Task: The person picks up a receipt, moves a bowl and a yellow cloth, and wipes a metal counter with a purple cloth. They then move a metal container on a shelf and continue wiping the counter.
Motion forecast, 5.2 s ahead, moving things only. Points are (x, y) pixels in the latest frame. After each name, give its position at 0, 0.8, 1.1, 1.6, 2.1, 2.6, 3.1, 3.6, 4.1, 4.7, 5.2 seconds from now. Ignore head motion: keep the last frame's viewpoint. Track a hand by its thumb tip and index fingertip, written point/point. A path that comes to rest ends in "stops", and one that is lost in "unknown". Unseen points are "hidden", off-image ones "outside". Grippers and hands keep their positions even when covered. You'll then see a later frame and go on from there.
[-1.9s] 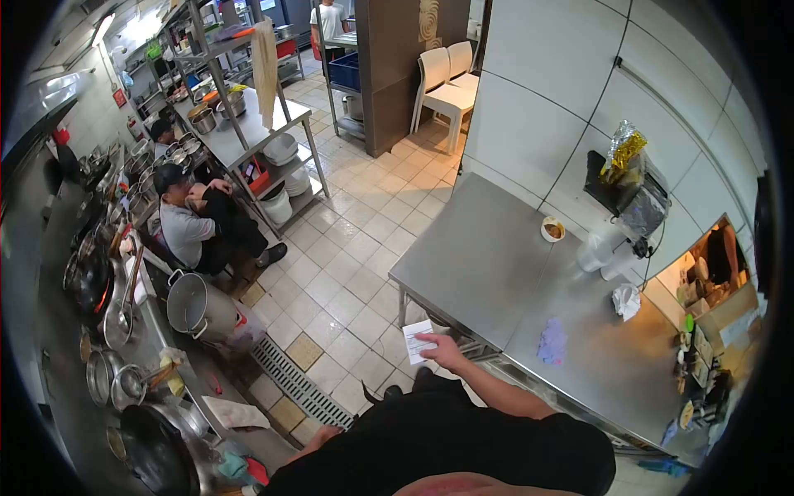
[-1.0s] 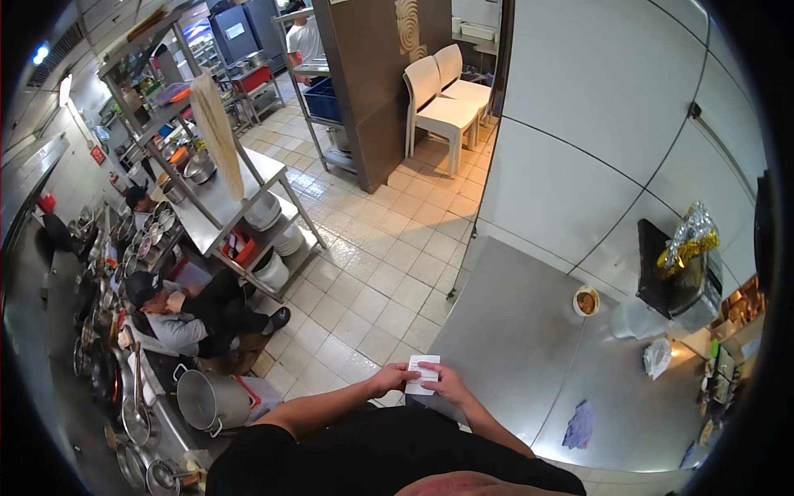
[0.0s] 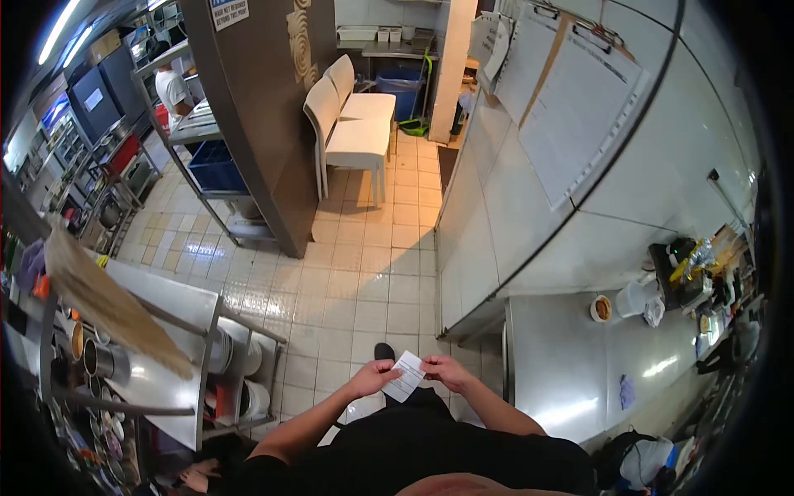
white paper receipt: (404, 376) (314, 220) (284, 194) (256, 166) (220, 147) (170, 173) (65, 215) (41, 218) (39, 225) stops
left hand: (401, 371)/(400, 378) (307, 218)/(309, 223) (276, 193)/(275, 198) (250, 168)/(244, 164) (212, 147)/(215, 150) (165, 174)/(169, 175) (66, 216)/(68, 222) (42, 219)/(44, 225) (36, 228)/(36, 232) (61, 262)/(63, 272) (71, 279)/(73, 283)
right hand: (420, 364)/(417, 367) (322, 206)/(322, 211) (289, 192)/(288, 197) (260, 163)/(259, 168) (222, 147)/(221, 149) (182, 161)/(182, 165) (209, 199)/(216, 201) (175, 196)/(181, 202) (151, 185)/(153, 188) (140, 197)/(142, 197) (125, 206)/(129, 207)

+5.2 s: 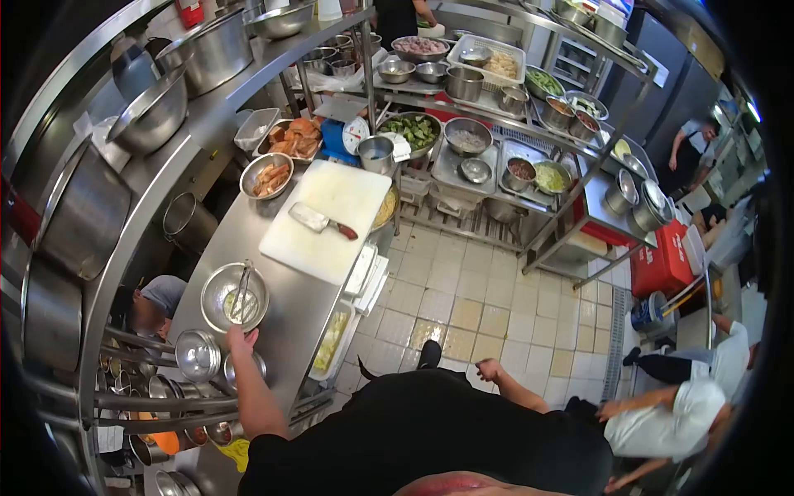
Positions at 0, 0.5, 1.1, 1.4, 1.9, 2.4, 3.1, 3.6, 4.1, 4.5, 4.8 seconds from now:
steel mixing bowl with whisk: (234, 298) (266, 290) (266, 290) (266, 290) (266, 290) (275, 284) (334, 236) (288, 272) (269, 290) stops
yellow cloth: (236, 454) (236, 454) (236, 454) (236, 454) (237, 452) (273, 376) (213, 320) (263, 328) (271, 459) (216, 473) (227, 446)
left hand: (238, 321)/(241, 320) (267, 320)/(271, 337) (217, 354)/(213, 357) (198, 338)/(199, 348) (245, 452)/(238, 459) (276, 386)/(264, 389) (216, 309)/(205, 319) (271, 319)/(265, 317) (260, 458)/(258, 462) (214, 467)/(215, 487) (250, 350)/(233, 347)
right hand: (472, 366)/(473, 370) (501, 279)/(502, 283) (442, 277)/(444, 281) (460, 293)/(463, 290) (308, 273)/(317, 269) (306, 272)/(304, 274) (376, 226)/(374, 226) (326, 260)/(322, 257) (300, 285)/(296, 287) (293, 282)/(301, 284) (319, 255)/(332, 247)

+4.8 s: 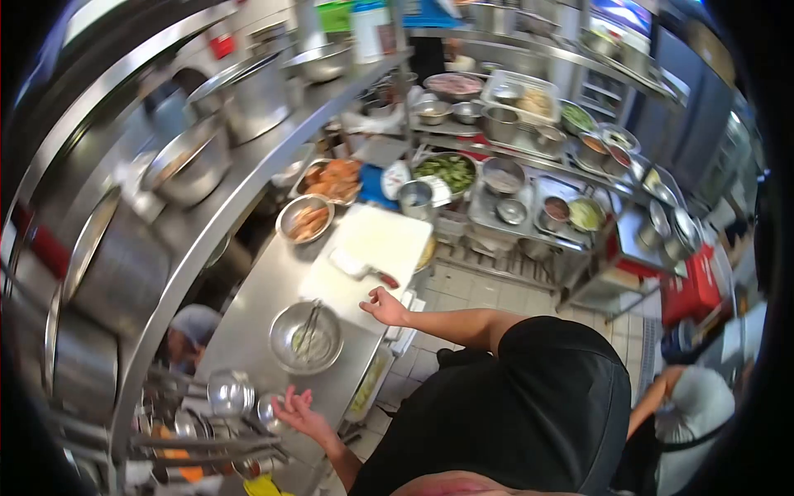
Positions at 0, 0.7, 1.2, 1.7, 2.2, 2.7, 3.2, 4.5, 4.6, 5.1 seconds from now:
left hand: (292, 398)/(274, 394) (438, 253)/(446, 259) (454, 337)/(453, 338) (537, 155)/(530, 143) (543, 128)/(542, 121) (551, 123)/(549, 122) (558, 131)/(558, 130) (552, 142)/(550, 142) (553, 144)/(552, 144) (554, 148)/(552, 150)
right hand: (362, 305)/(375, 296) (564, 341)/(565, 348) (584, 293)/(582, 294) (585, 306)/(587, 315) (593, 247)/(597, 252) (642, 78)/(642, 74) (613, 49)/(609, 47) (634, 58)/(631, 57) (634, 59)/(631, 58) (647, 59)/(651, 63)

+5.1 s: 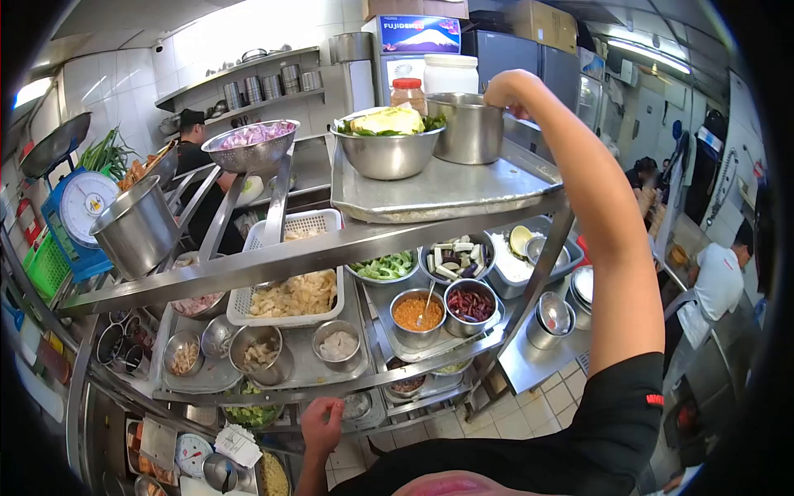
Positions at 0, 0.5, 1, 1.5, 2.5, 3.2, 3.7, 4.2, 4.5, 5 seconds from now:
steel pot of orange food: (466, 128) (526, 94) (641, 294) (603, 337) (504, 136) (492, 139) (492, 139) (492, 139) (492, 139) hidden
left hand: (341, 403)/(339, 404) (356, 395)/(356, 393) (393, 388)/(393, 387) (410, 384)/(409, 383) (197, 357)/(196, 353) (122, 294)/(118, 280) (122, 296)/(119, 280) (125, 295)/(119, 280) (152, 352)/(128, 331) outside
right hand: (491, 105)/(501, 109) (566, 75)/(573, 78) (675, 280)/(668, 248) (637, 330)/(641, 292) (539, 102)/(530, 99) (530, 224)/(521, 209) (438, 256)/(426, 235) (325, 277)/(332, 233) (330, 269)/(332, 237) (326, 254)/(327, 229)

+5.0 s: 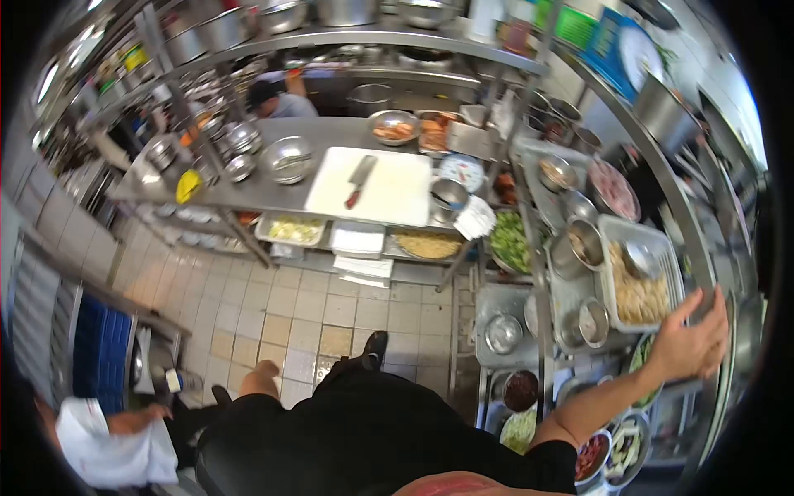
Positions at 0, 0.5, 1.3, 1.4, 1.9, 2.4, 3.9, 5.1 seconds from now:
left hand: (285, 367)/(278, 367) (264, 369)/(266, 368) (202, 340)/(202, 335) (191, 330)/(191, 328) (172, 332)/(174, 335) (154, 310)/(156, 313) (135, 256)/(137, 258) (96, 265)/(98, 265)
right hand: (706, 292)/(720, 288) (635, 261)/(631, 236) (227, 116)/(230, 136) (212, 113)/(215, 130) (165, 184)/(165, 187) (180, 190)/(178, 181) (169, 182)/(170, 176) (90, 137)/(97, 128)

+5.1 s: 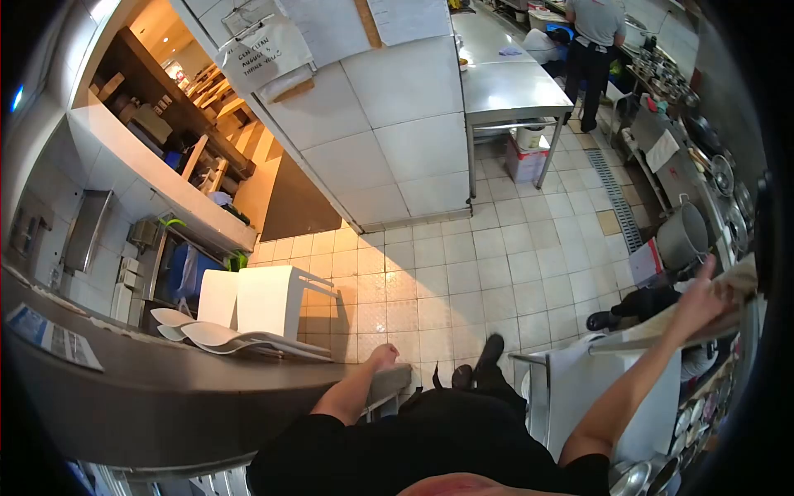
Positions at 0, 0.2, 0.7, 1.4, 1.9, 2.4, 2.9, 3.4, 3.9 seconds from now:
beige towel: (707, 301) (726, 283) (676, 216) (669, 255) (660, 345) (655, 437) hidden hidden hidden
left hand: (395, 360)/(397, 357) (387, 359)/(386, 362) (388, 278)/(389, 276) (416, 238)/(411, 242) (419, 229)/(420, 231) (466, 190)/(468, 192) (537, 102)/(532, 94) (537, 92)/(517, 81) (518, 54)/(503, 58)
right hand: (710, 257)/(732, 279) (722, 253)/(725, 256) (705, 212)/(718, 232) (672, 199)/(689, 220) (606, 224)/(604, 226) (553, 260)/(555, 262) (603, 243)/(599, 245) (638, 179)/(638, 183) (608, 116)/(610, 121)

